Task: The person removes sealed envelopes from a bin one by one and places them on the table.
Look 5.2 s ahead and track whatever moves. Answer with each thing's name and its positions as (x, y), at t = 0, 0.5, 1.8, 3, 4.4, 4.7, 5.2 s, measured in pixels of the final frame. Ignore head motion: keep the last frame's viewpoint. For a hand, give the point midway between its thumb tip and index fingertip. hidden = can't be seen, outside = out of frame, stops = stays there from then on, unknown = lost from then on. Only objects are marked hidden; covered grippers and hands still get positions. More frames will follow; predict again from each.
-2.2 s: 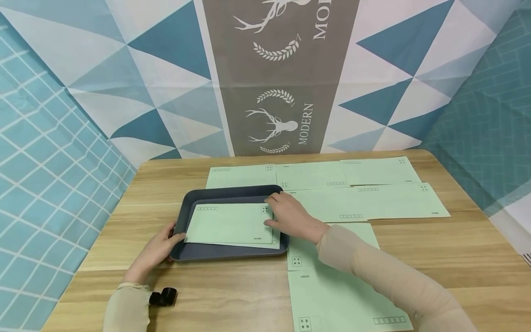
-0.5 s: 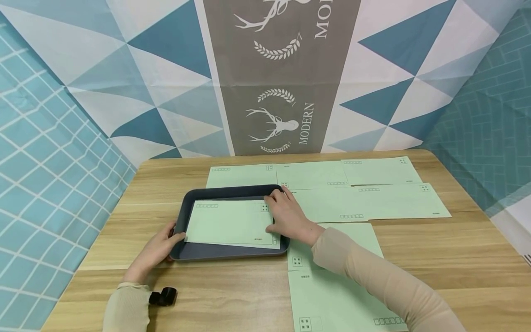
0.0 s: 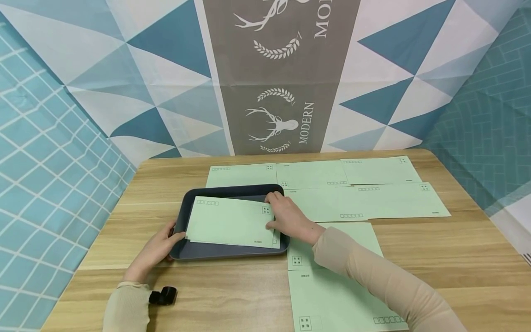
pale green envelope: (231, 221) (230, 220) (238, 210) (271, 200) (319, 211) (328, 215) (345, 217)
right hand: (260, 216) (260, 216) (268, 203) (312, 186) (355, 195) (366, 198) (385, 201)

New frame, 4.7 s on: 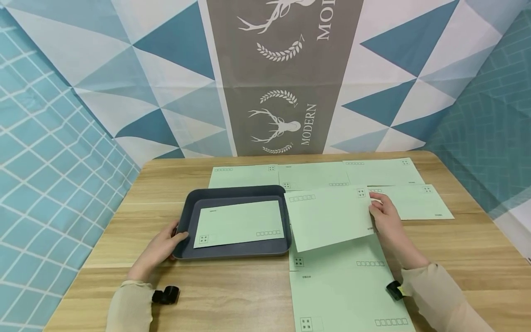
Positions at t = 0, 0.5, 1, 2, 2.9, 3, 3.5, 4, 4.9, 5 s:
pale green envelope: (330, 216) (347, 219) (365, 223) (396, 228) (424, 237) (426, 238) (430, 243) stops
right hand: (368, 199) (388, 202) (405, 209) (442, 215) unknown

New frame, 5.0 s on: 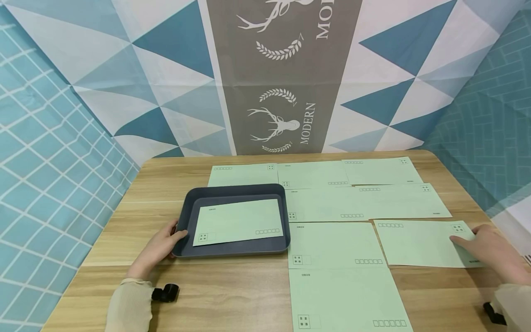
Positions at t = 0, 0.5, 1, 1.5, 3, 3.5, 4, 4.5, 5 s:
right hand: (467, 240) (466, 237) (463, 238) (465, 237) (331, 209) (294, 206) (266, 208) (257, 216) (259, 218)

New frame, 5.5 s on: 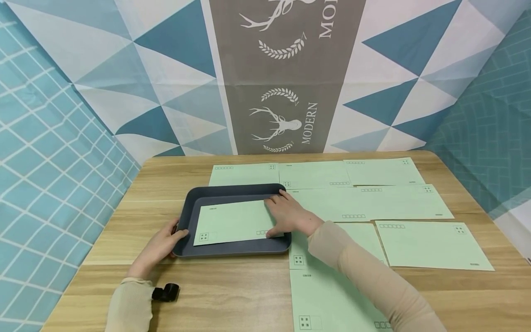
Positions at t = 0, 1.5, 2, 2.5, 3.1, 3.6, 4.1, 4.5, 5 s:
pale green envelope: (238, 221) (234, 222) (232, 224) (234, 225) (233, 227) (235, 221) (243, 209) (252, 206) (269, 215)
right hand: (260, 219) (256, 211) (261, 207) (265, 212) (266, 217) (268, 217) (279, 206) (291, 200) (309, 197)

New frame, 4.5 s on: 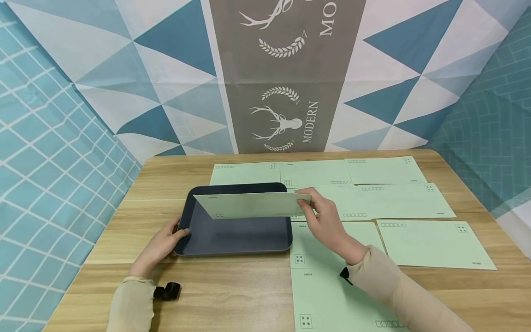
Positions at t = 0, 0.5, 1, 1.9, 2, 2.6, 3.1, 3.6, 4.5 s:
pale green envelope: (253, 206) (270, 214) (291, 228) (333, 236) (338, 237) (366, 250) (385, 259) (402, 267) (421, 275)
right hand: (292, 200) (310, 196) (331, 196) (372, 212) (375, 212) (400, 219) (419, 229) (438, 241) (460, 245)

